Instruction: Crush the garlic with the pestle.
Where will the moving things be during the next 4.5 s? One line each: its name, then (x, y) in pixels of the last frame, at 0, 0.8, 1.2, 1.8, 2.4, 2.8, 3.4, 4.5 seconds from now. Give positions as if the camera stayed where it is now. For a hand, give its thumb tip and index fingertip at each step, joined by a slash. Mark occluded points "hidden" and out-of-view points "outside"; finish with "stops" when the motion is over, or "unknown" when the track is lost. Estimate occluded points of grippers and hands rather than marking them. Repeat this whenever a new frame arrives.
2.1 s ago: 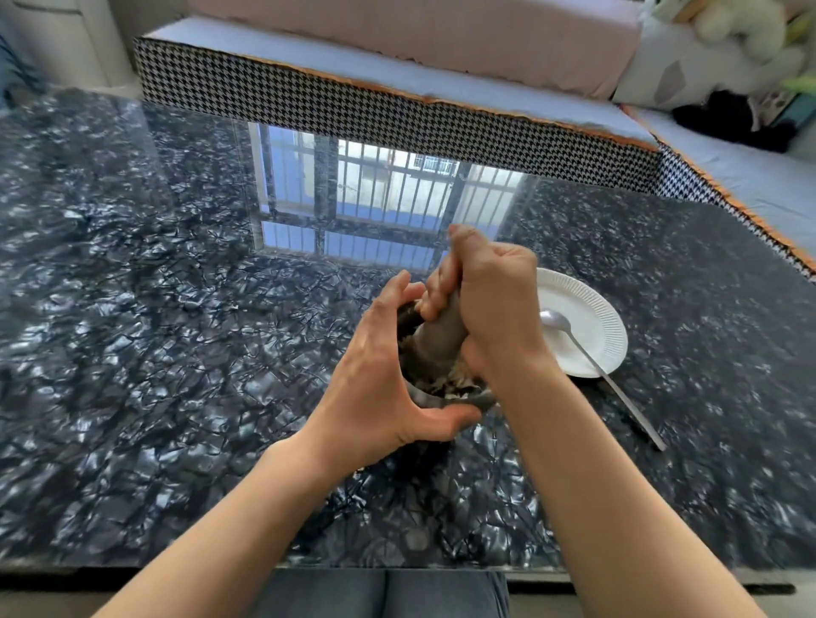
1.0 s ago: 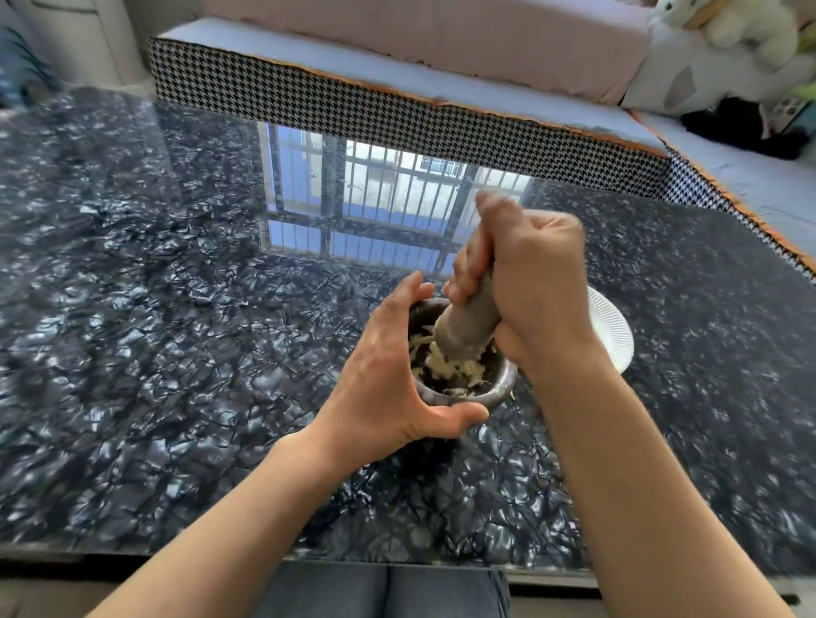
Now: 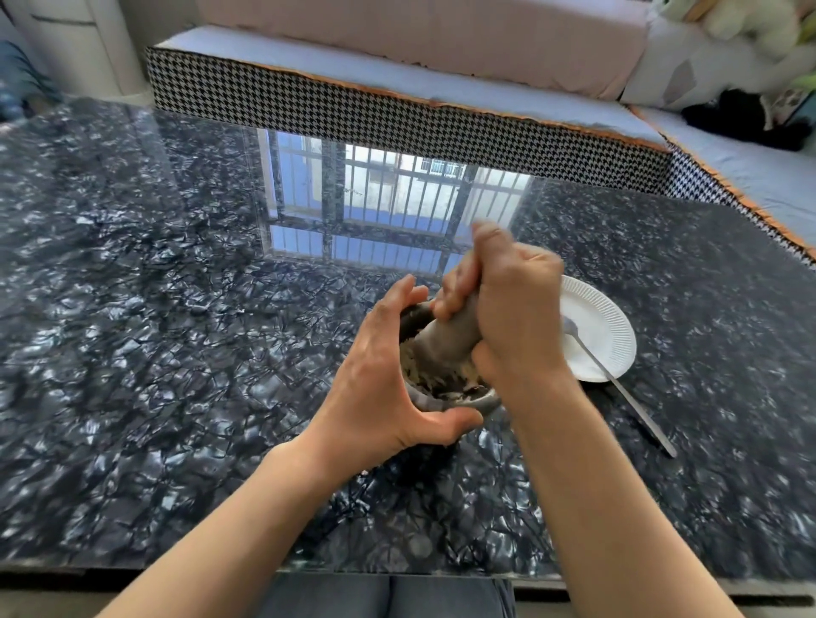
gray stone pestle: (455, 331) (433, 344) (432, 343) (434, 339) (431, 351) (442, 345) (463, 322) (413, 335)
left hand: (483, 423)/(419, 274) (478, 416)/(414, 271) (481, 416)/(412, 268) (475, 418)/(412, 272) (473, 415)/(414, 274) (468, 415)/(413, 271) (442, 408)/(412, 269) (458, 418)/(412, 265)
right hand: (474, 219)/(465, 293) (449, 234)/(435, 301) (425, 243)/(426, 308) (437, 243)/(440, 299) (428, 235)/(427, 313) (429, 245)/(431, 308) (463, 207)/(460, 285) (423, 228)/(414, 306)

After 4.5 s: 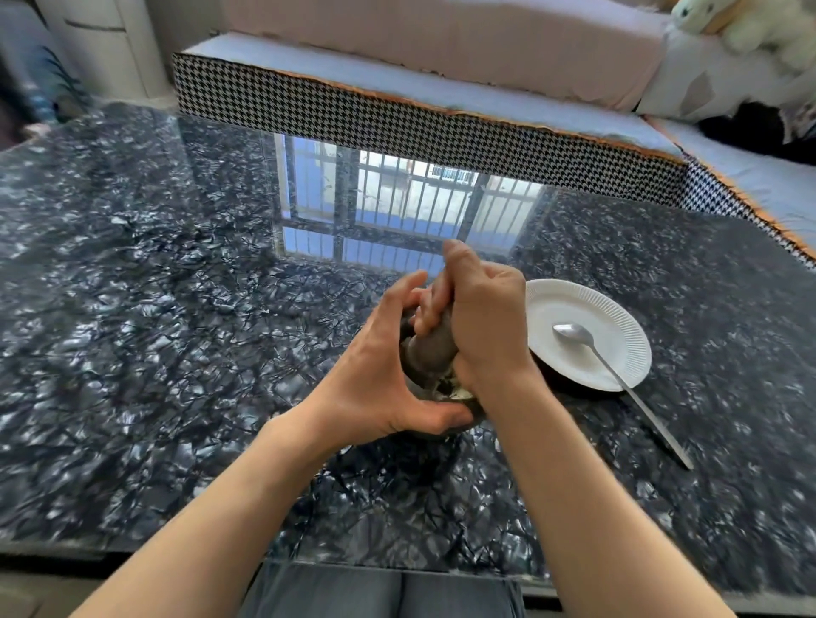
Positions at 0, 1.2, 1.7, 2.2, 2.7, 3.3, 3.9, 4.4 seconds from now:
gray stone pestle: (439, 340) (462, 334) (451, 346) (475, 330) (459, 342) (449, 346) (454, 347) (471, 339)
left hand: (480, 421)/(437, 273) (478, 415)/(434, 280) (480, 419)/(438, 285) (477, 418)/(435, 281) (482, 419)/(437, 282) (480, 410)/(438, 279) (480, 410)/(438, 280) (501, 409)/(441, 273)
right hand: (449, 237)/(441, 312) (442, 228)/(445, 306) (422, 246)/(427, 324) (465, 221)/(465, 299) (454, 234)/(453, 307) (445, 241)/(441, 312) (448, 245)/(446, 318) (466, 263)/(441, 292)

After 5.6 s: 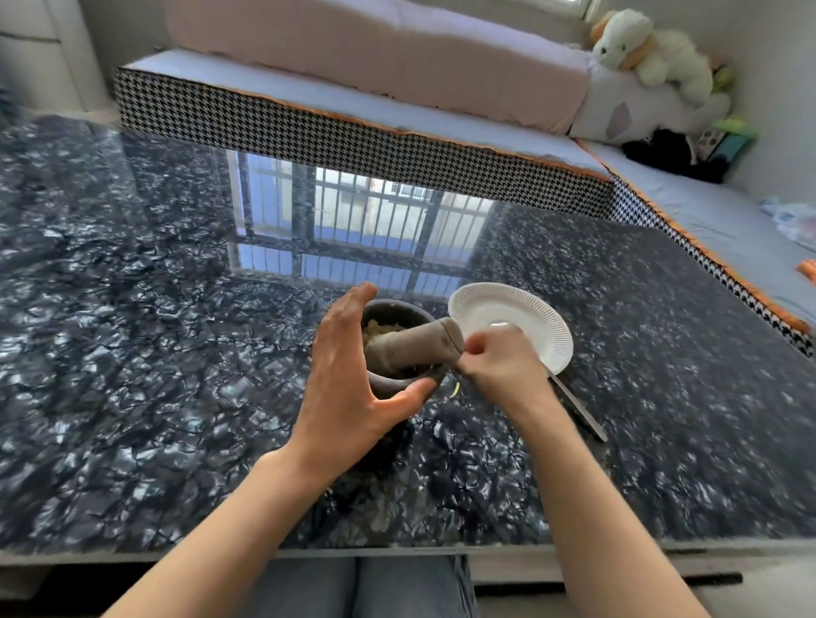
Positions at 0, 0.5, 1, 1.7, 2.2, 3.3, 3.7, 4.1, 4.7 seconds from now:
gray stone pestle: (416, 347) (416, 347) (416, 347) (399, 313) (380, 327) (387, 337) (392, 316) (380, 335) (389, 338)
small yellow garlic sliver: (455, 390) (453, 390) (378, 315) hidden hidden hidden hidden hidden hidden
left hand: (433, 383)/(377, 283) (434, 383)/(379, 285) (422, 369)/(354, 261) (427, 396)/(362, 266) (424, 394)/(359, 269) (425, 388)/(371, 286) (425, 388)/(368, 284) stops
right hand: (453, 353)/(458, 370) (453, 389)/(462, 403) (380, 296)/(382, 298) (437, 205)/(424, 258) (382, 238)/(376, 271) (378, 237)/(379, 304) (389, 212)/(387, 265) (386, 231)/(386, 287) (371, 231)/(373, 282)

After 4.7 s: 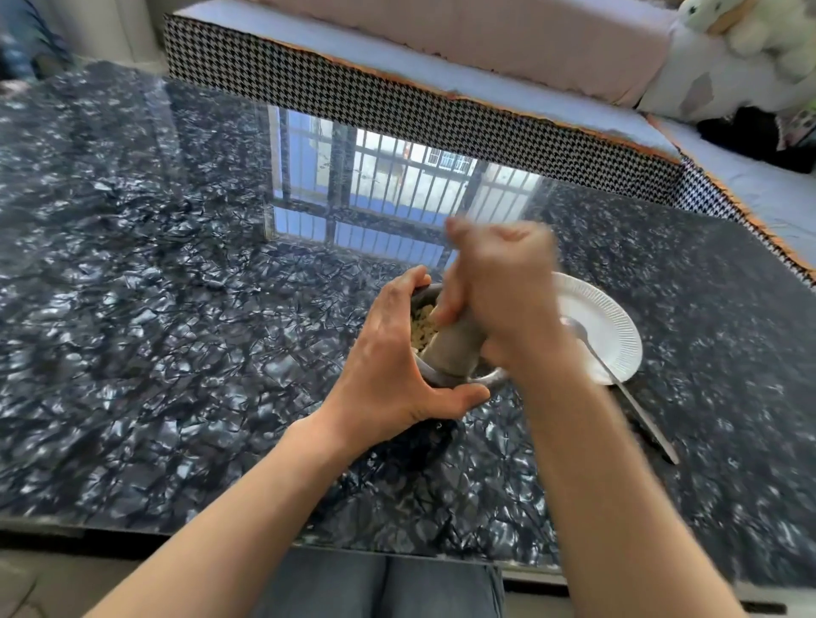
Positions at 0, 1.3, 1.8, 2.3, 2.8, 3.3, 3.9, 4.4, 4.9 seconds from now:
gray stone pestle: (463, 336) (452, 322) (465, 314) (443, 339) (468, 308) (449, 327) (445, 327) (446, 335) (469, 314)
left hand: (485, 394)/(429, 266) (487, 409)/(417, 253) (481, 407)/(417, 257) (486, 405)/(418, 254) (481, 405)/(413, 256) stops
right hand: (448, 209)/(449, 269) (468, 205)/(460, 267) (481, 197)/(474, 249) (437, 220)/(431, 294) (473, 192)/(467, 254) (455, 214)/(448, 284) (443, 213)/(444, 278) (455, 212)/(454, 276) (464, 195)/(466, 250)

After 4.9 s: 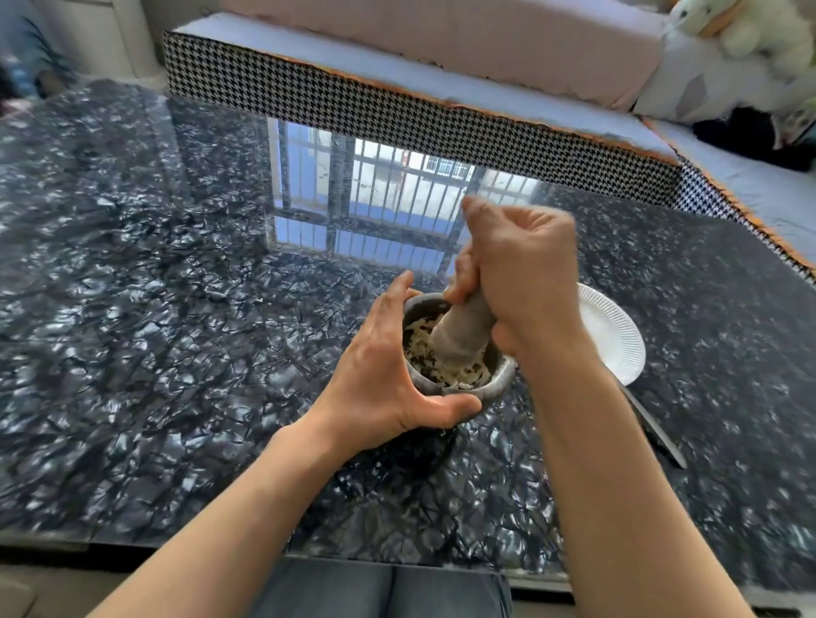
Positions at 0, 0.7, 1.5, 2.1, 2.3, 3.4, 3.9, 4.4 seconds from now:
gray stone pestle: (471, 321) (444, 334) (462, 317) (468, 307) (449, 332) (466, 336) (459, 324) (442, 328)
right hand: (463, 202)/(466, 257) (455, 217)/(447, 289) (470, 210)/(458, 276) (479, 194)/(479, 251) (445, 222)/(444, 283) (445, 214)/(455, 276) (460, 200)/(459, 266) (459, 214)/(446, 284)

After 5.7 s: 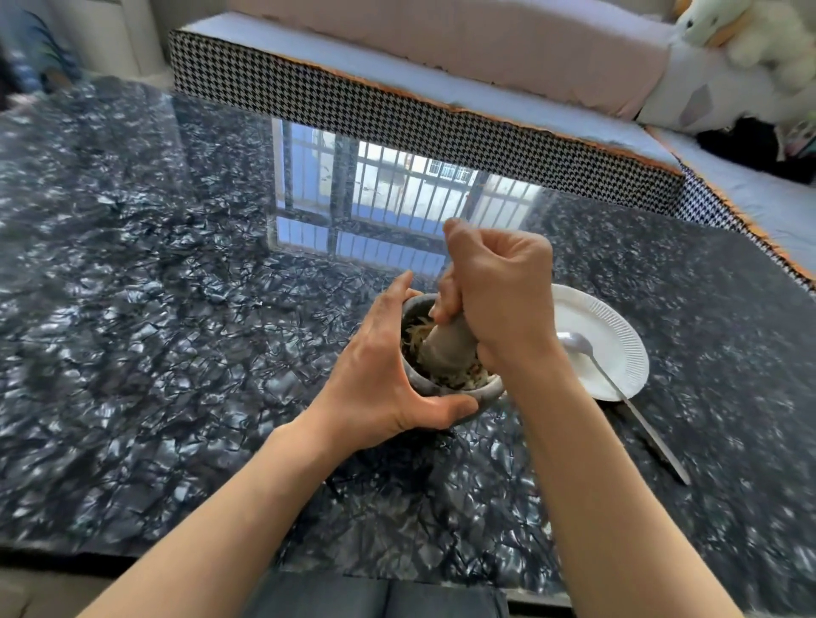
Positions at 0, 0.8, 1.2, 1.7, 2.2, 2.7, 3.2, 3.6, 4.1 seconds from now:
gray stone pestle: (455, 338) (476, 334) (454, 334) (434, 334) (458, 315) (445, 331) (431, 344) (449, 338) (438, 342)
left hand: (484, 414)/(415, 267) (482, 422)/(407, 237) (474, 419)/(415, 261) (484, 411)/(421, 263) (482, 412)/(416, 261) (477, 410)/(414, 258) (477, 406)/(416, 259) (479, 407)/(412, 260) (482, 409)/(413, 247)
right hand: (452, 217)/(454, 286) (486, 211)/(492, 281) (471, 222)/(468, 285) (448, 220)/(441, 287) (480, 205)/(472, 265) (448, 217)/(445, 275) (433, 230)/(429, 299) (445, 223)/(445, 288) (458, 223)/(453, 287)

